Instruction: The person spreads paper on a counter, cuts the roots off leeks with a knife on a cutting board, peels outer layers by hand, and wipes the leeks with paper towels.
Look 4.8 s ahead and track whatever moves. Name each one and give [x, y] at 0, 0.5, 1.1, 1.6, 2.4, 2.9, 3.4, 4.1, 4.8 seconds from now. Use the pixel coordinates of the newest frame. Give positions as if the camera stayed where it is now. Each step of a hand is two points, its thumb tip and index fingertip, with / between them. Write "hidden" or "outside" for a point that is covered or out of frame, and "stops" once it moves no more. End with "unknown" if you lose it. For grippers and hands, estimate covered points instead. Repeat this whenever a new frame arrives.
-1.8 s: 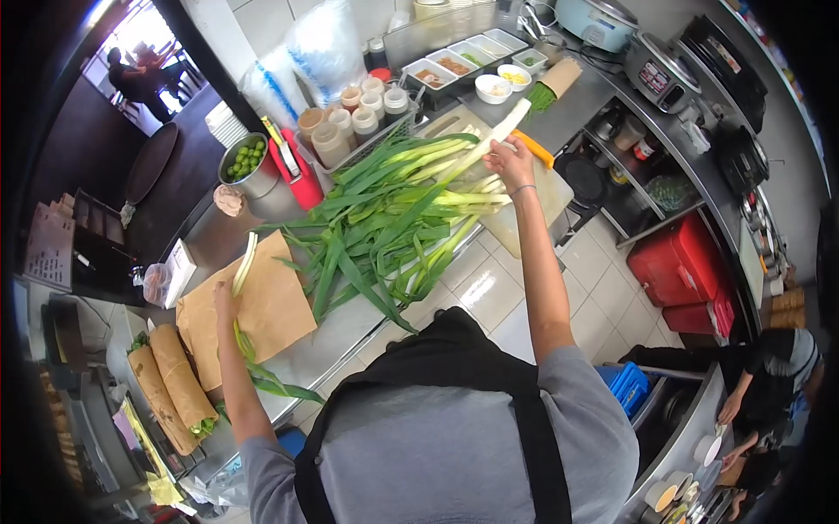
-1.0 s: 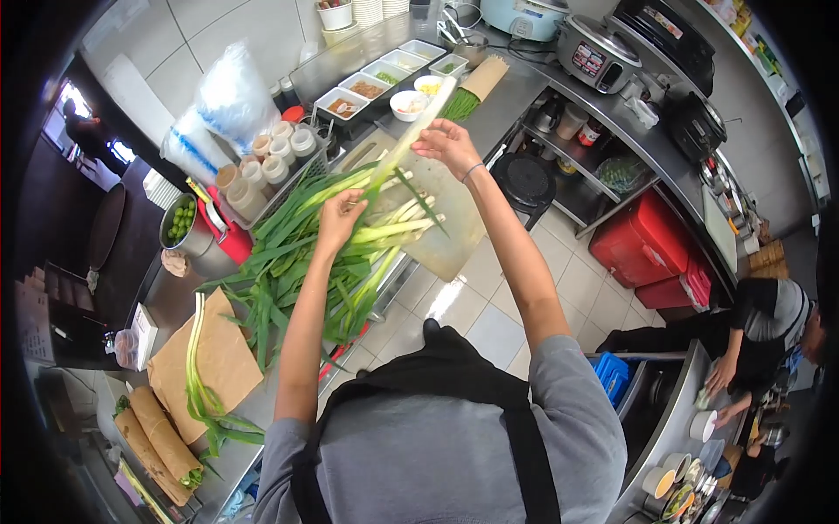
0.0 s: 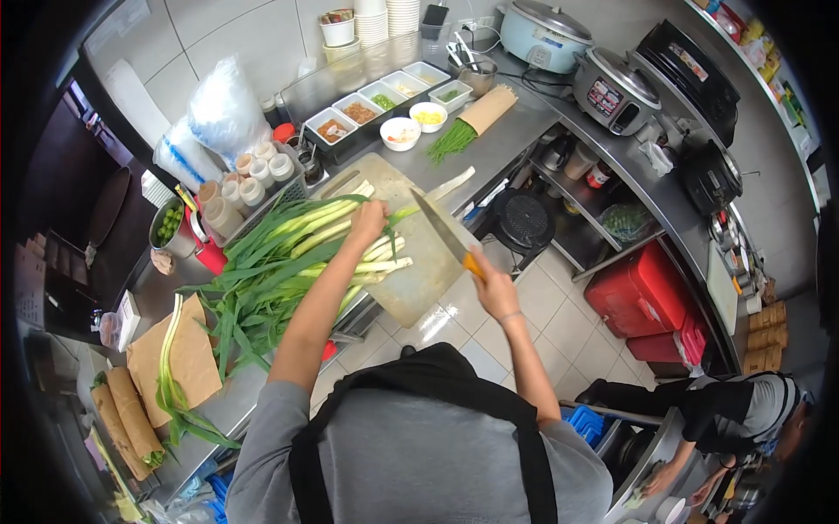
orange-handled knife: [461, 254] [432, 244] [418, 248] [422, 243] [428, 248] [420, 251] [472, 226] [476, 225] [417, 200]
slender leafy leeks: [165, 367] [165, 367] [165, 367] [165, 367] [163, 392] [169, 387] [171, 400] stops
leek with thick pale stalk: [417, 206] [414, 208] [434, 210] [434, 210] [434, 210] [434, 210] [434, 210] [399, 184] [383, 172]
green leek top: hidden hidden [80, 359] [156, 362] [170, 362] stops
left hand: [384, 224]/[383, 215] [381, 221]/[380, 214] [81, 350]/[74, 339] [174, 323]/[161, 312] [163, 375]/[158, 373] [175, 382]/[157, 367] [187, 319]/[174, 297] [358, 169]/[366, 160] [330, 276]/[329, 261]
right hand: [478, 275]/[477, 247] [460, 274]/[443, 246] [442, 271]/[431, 242] [444, 272]/[437, 243] [448, 276]/[444, 247] [437, 276]/[441, 245] [485, 251]/[489, 231] [490, 251]/[490, 228] [398, 265]/[395, 257]

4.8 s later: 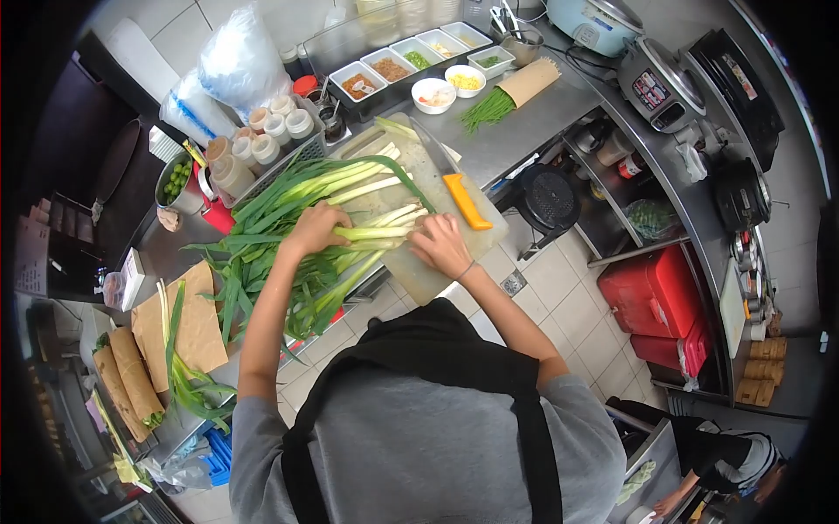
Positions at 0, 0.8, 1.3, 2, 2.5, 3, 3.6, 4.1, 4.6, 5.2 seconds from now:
orange-handled knife: [448, 174] [449, 179] [452, 176] [383, 213] [433, 187] [429, 191] [441, 195] [448, 206] [456, 232] [442, 201]
long leafy leek: [338, 234] [341, 199] [344, 194] [341, 189] [298, 193] [80, 239] [81, 358] [169, 348] [166, 346] [170, 363]
left hand: [345, 246]/[345, 229] [347, 207]/[342, 194] [356, 204]/[351, 189] [344, 199]/[337, 185] [312, 195]/[300, 176] [70, 228]/[76, 200] [86, 358]/[76, 348] [172, 339]/[161, 335] [171, 318]/[152, 308] [319, 269]/[318, 258]
right hand: [420, 242]/[417, 234] [454, 196]/[459, 181] [455, 193]/[467, 177] [395, 235]/[399, 221] [447, 209]/[440, 203] [443, 205]/[435, 207] [453, 206]/[446, 207] [458, 219]/[453, 224] [467, 249]/[466, 240] [447, 216]/[451, 195]

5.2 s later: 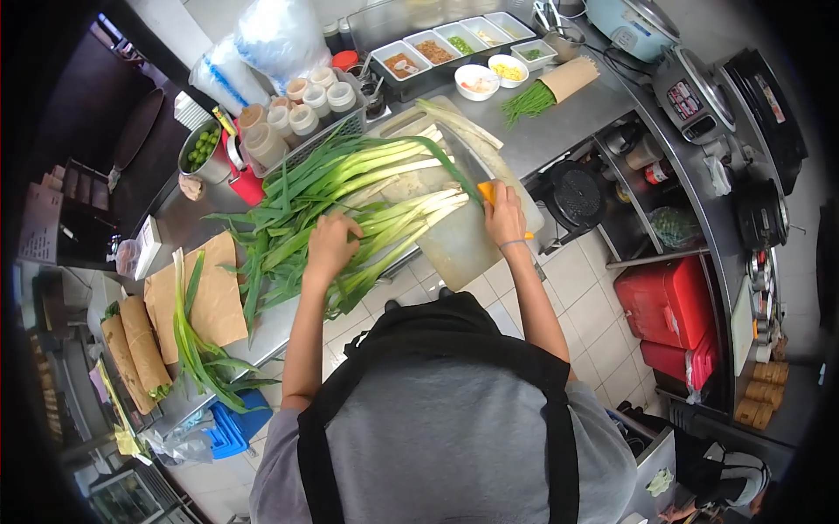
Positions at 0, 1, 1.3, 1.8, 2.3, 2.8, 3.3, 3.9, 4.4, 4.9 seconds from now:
long leafy leek: [357, 238] [325, 251] [344, 235] [344, 243] [306, 248] [325, 205] [113, 253] [116, 341] [187, 330] [178, 337]
thin leek peel: hidden hidden [367, 197] [423, 151] [454, 140] [426, 132] [440, 139] hidden hidden hidden
left hand: [353, 246]/[353, 235] [325, 242]/[320, 237] [365, 235]/[363, 218] [344, 252]/[345, 235] [307, 256]/[307, 240] [326, 219]/[328, 199] [117, 237]/[109, 224] [119, 332]/[112, 327] [172, 318]/[171, 320] [229, 252]/[225, 241]
right hand: [488, 204]/[494, 183] [385, 223]/[385, 217] [374, 204]/[375, 198] [430, 138]/[427, 136] [455, 125]/[454, 120] [391, 177]/[387, 171] [436, 132]/[443, 129] [446, 170]/[441, 156] [498, 182]/[496, 169] [471, 207]/[468, 201]

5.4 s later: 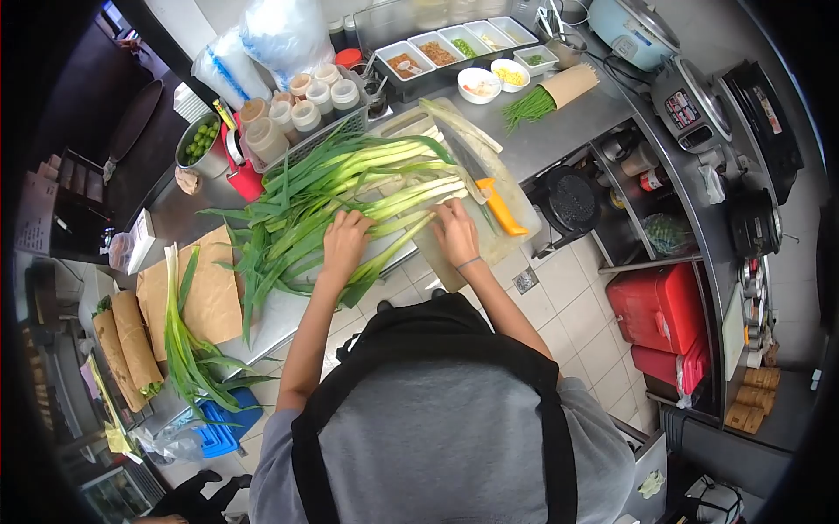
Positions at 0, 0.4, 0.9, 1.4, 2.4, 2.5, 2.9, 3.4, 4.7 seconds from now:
orange-handled knife: [482, 181] [482, 181] [482, 181] [482, 181] [482, 181] [482, 181] [482, 181] [482, 181] [495, 248]
long leafy leek: [371, 269] [377, 266] [371, 256] [337, 249] [157, 315] [175, 303] [197, 310] [202, 319] [202, 319]
long leek outer leaf: hidden hidden [424, 185] [432, 179] [388, 186] [379, 185] [424, 179] stops
left hand: [368, 237]/[371, 226] [393, 266]/[382, 241] [375, 266]/[371, 253] [341, 259]/[338, 249] [154, 312]/[152, 315] [172, 302]/[169, 302] [204, 307]/[189, 303] [276, 244]/[270, 230] [409, 243]/[413, 237]
right hand: [434, 229]/[431, 216] [426, 208]/[425, 205] [443, 147]/[444, 147] [454, 137]/[452, 136] [473, 174]/[481, 151] [479, 174]/[487, 152] [468, 186]/[464, 173] [491, 173]/[493, 161] [508, 258]/[516, 267]

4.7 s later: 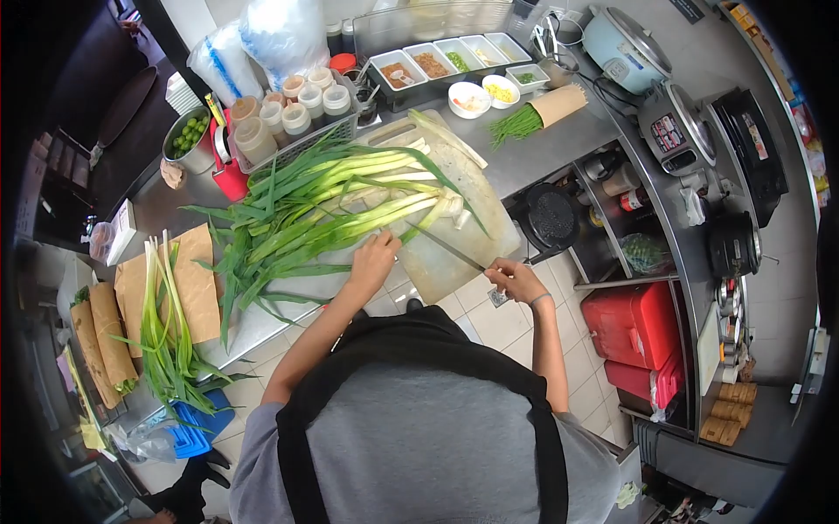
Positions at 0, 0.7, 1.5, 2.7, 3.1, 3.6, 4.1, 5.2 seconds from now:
orange-handled knife: [475, 263] [471, 267] [472, 257] [511, 206] stops
green leek top: [361, 262] [139, 359] [149, 319] hidden hidden hidden hidden hidden
pair of leafy leeks: hidden hidden [337, 231] [335, 233] [342, 231] [355, 239] [356, 241] [343, 217]
long leek outer leaf: hidden hidden hidden hidden [377, 189] [400, 169] [402, 149] hidden
left hand: [390, 254]/[394, 249] [113, 349]/[96, 328] [154, 250]/[141, 237] [337, 246]/[338, 227] [351, 236]/[351, 216] [353, 245]/[361, 227] [353, 249]/[359, 230] [345, 222]/[342, 208]
right hand: [487, 273]/[494, 282] [500, 273]/[507, 283] [498, 278]/[500, 283] [397, 196]/[396, 189] [382, 185]/[383, 181] [439, 140]/[439, 142] [452, 116]/[451, 112] [374, 221]/[370, 221]

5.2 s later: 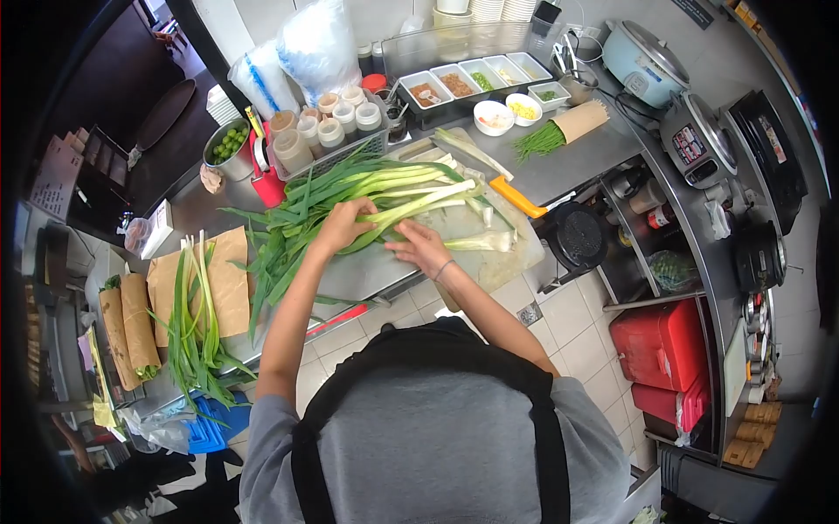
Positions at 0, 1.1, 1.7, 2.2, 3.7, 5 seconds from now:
pair of leafy leeks: [372, 223] [353, 217] [323, 230] [353, 245] [382, 239] hidden
long leek outer leaf: hidden [427, 231] [481, 238] [468, 266] stops
left hand: [374, 227]/[372, 215] [359, 217]/[359, 209] [329, 231]/[332, 226] [357, 250]/[358, 238] [390, 249]/[391, 229] unknown
right hand: [402, 228]/[398, 229] [445, 203]/[440, 207] [509, 197]/[503, 198] [453, 224]/[454, 215] [472, 181]/[469, 177] [470, 198]/[470, 191]

